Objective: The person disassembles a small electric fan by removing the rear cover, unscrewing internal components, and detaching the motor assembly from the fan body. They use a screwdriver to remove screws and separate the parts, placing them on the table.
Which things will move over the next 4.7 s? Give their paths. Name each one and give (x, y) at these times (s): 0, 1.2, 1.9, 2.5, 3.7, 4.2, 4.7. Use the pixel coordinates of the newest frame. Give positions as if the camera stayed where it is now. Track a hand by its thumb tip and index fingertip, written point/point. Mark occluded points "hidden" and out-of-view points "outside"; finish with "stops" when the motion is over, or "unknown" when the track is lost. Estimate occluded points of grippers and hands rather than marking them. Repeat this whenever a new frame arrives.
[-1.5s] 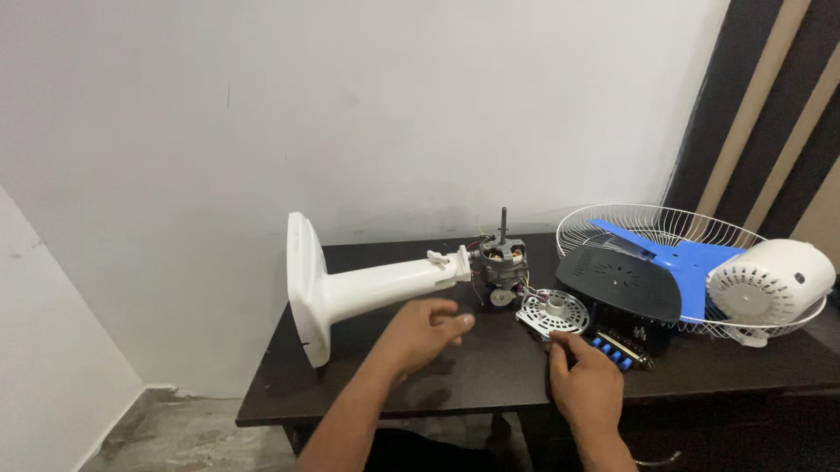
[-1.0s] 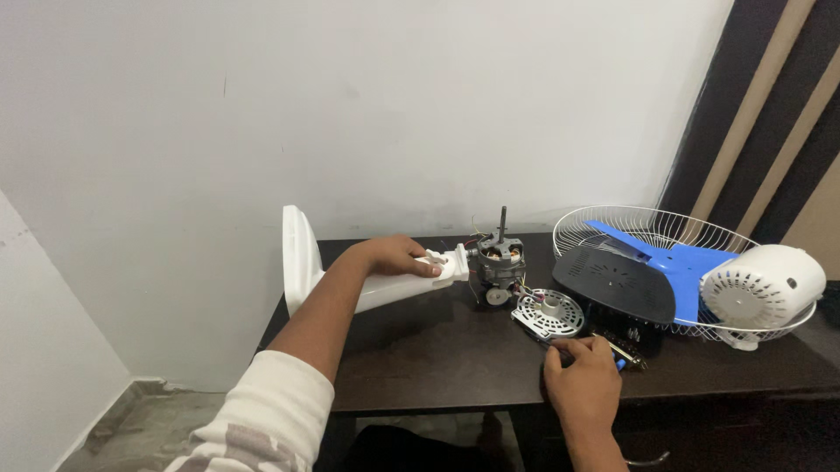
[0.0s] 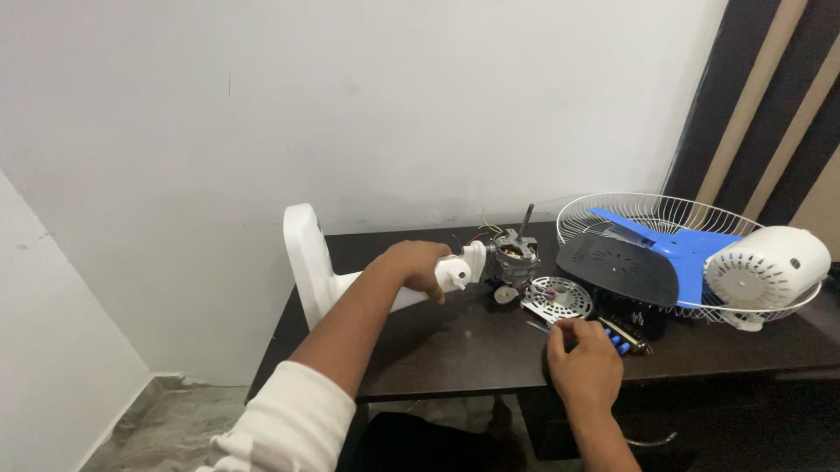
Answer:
white fan stand with attached motor: (346, 290) (411, 306) (415, 307) (412, 315) (412, 303) (406, 309) (407, 321)
white wing knob: (454, 275) hidden hidden hidden hidden (473, 298) (456, 321)
thin blue screwdriver: (539, 328) (556, 338) stops
left hand: (439, 305)/(448, 260) (446, 318)/(463, 295) (452, 315)/(463, 286) (453, 317)/(466, 288) (446, 312)/(459, 281) (442, 304)/(466, 287) (434, 321)/(456, 306)
right hand: (559, 325)/(564, 324) (471, 290)/(462, 317) (473, 286)/(464, 315) (469, 288)/(472, 310) (457, 292)/(465, 312) (450, 298)/(461, 319) (465, 324)/(474, 318)

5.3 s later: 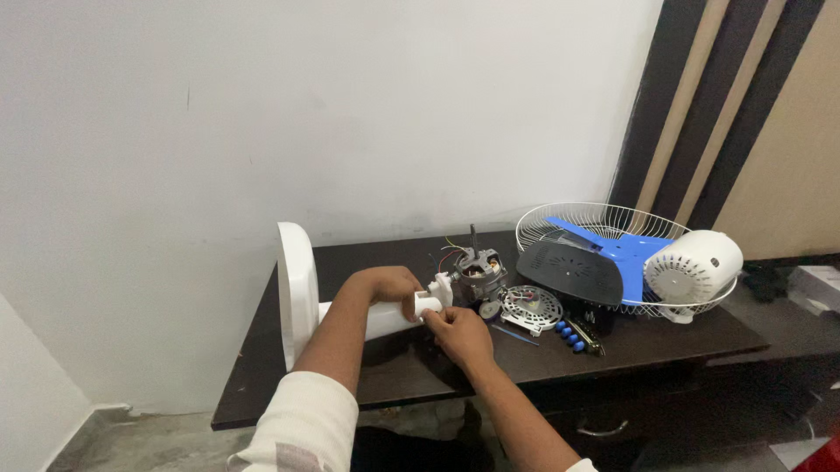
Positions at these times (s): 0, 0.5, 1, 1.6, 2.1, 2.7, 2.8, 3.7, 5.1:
left hand: (405, 320)/(425, 307) (405, 327)/(417, 314) (402, 327)/(412, 314) (402, 325)/(409, 315) (413, 321)/(416, 311) (413, 311)/(421, 298) stops
right hand: (423, 316)/(435, 334) (445, 318)/(442, 319) (422, 328)/(427, 326) (447, 314)/(436, 315) (442, 325)/(435, 330) (448, 323)/(446, 309) (442, 328)/(442, 310) (445, 328)/(459, 302) (429, 347)/(421, 333)

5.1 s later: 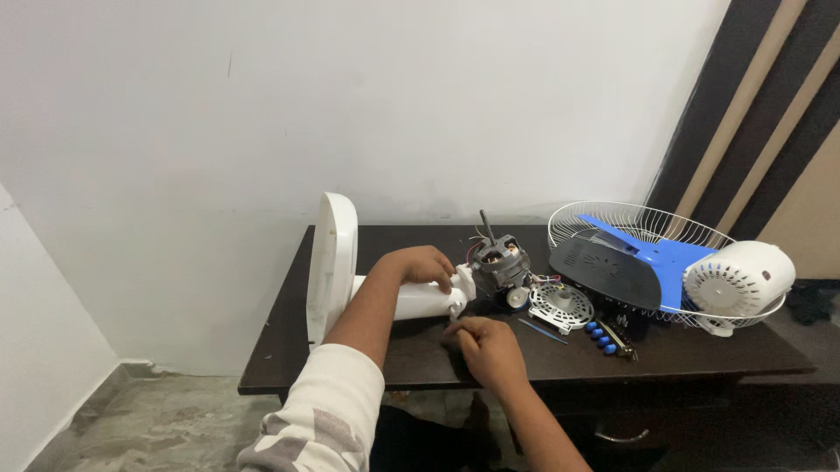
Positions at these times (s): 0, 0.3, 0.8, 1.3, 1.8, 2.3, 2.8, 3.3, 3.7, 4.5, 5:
right hand: (463, 331)/(456, 316) (472, 323)/(472, 307) (476, 322)/(476, 303) (480, 318)/(465, 310) (475, 315)/(467, 322) (476, 317)/(462, 321) (474, 320)/(466, 322) (474, 325)/(466, 317) (474, 323)/(467, 324) (464, 329)/(461, 331) (474, 334)/(488, 289)

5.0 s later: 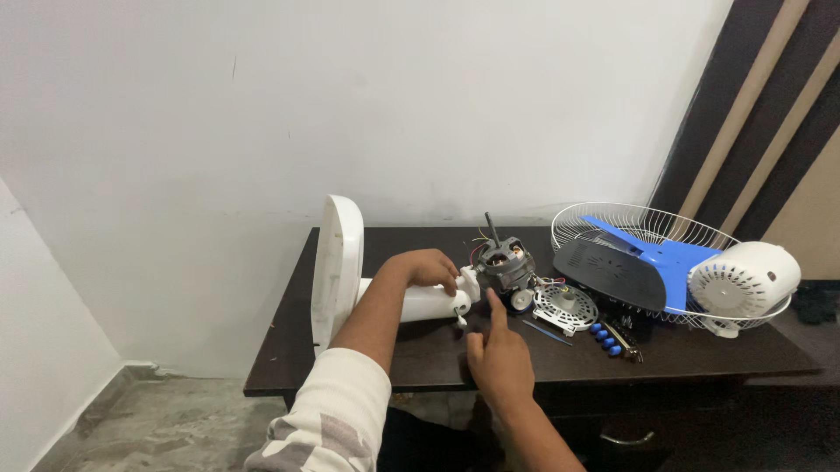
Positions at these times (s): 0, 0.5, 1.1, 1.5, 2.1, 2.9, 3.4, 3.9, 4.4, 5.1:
white wing knob: (461, 319) (458, 325) (481, 321) (481, 324) (495, 330) (515, 339) (678, 334) (679, 329) stops
thin blue screwdriver: (547, 333) (547, 333) (547, 333) (547, 333) (547, 333) (547, 333) (547, 333) (547, 333) (532, 346) (516, 378)
left hand: (450, 294)/(457, 282) (449, 296)/(458, 281) (451, 298)/(458, 282) (452, 299)/(458, 283) (455, 297)/(461, 283) (456, 297)/(462, 285) (456, 297)/(459, 281) (460, 311)/(453, 293) (461, 310)/(450, 300) (458, 308)/(445, 302)
right hand: (477, 337)/(491, 291) (462, 346)/(444, 324) (463, 335)/(474, 323) (471, 335)/(483, 321) (472, 337)/(484, 336) (503, 344)/(510, 331) (672, 330)/(682, 332) (645, 326)/(639, 320) (541, 370)/(544, 349) (532, 394)/(531, 377)

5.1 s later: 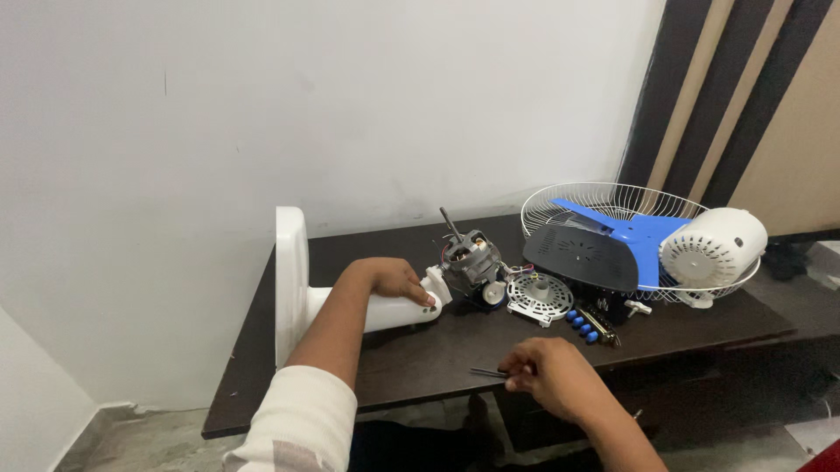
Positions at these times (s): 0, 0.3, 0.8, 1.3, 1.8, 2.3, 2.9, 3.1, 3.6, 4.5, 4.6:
thin blue screwdriver: (497, 374) (454, 318) (430, 314) (430, 318) (429, 314) (429, 307) (429, 306) hidden hidden (430, 306) (429, 310)
right hand: (510, 389)/(509, 372) (461, 330)/(467, 339) (442, 313)/(435, 323) (434, 315)/(428, 325) (435, 316)/(428, 328) (433, 315)/(433, 323) (441, 312)/(432, 303) (434, 311)/(438, 304) (434, 313)/(438, 306) (434, 304)/(436, 305) (433, 312)/(436, 311)

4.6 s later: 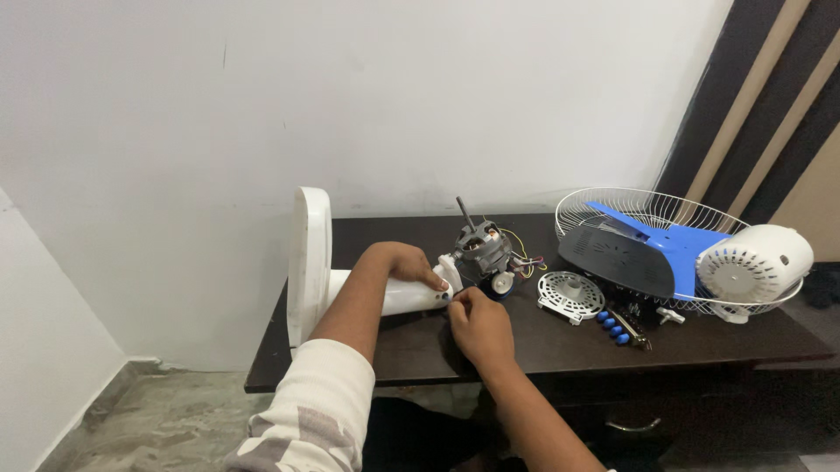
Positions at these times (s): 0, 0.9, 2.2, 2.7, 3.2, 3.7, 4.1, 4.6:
left hand: (445, 290)/(427, 283) (444, 294)/(425, 286) (448, 288)/(428, 283) (448, 291)/(430, 280) (447, 290)/(430, 280) (440, 294)/(437, 284) (441, 293)/(440, 279) (440, 274)/(439, 267)

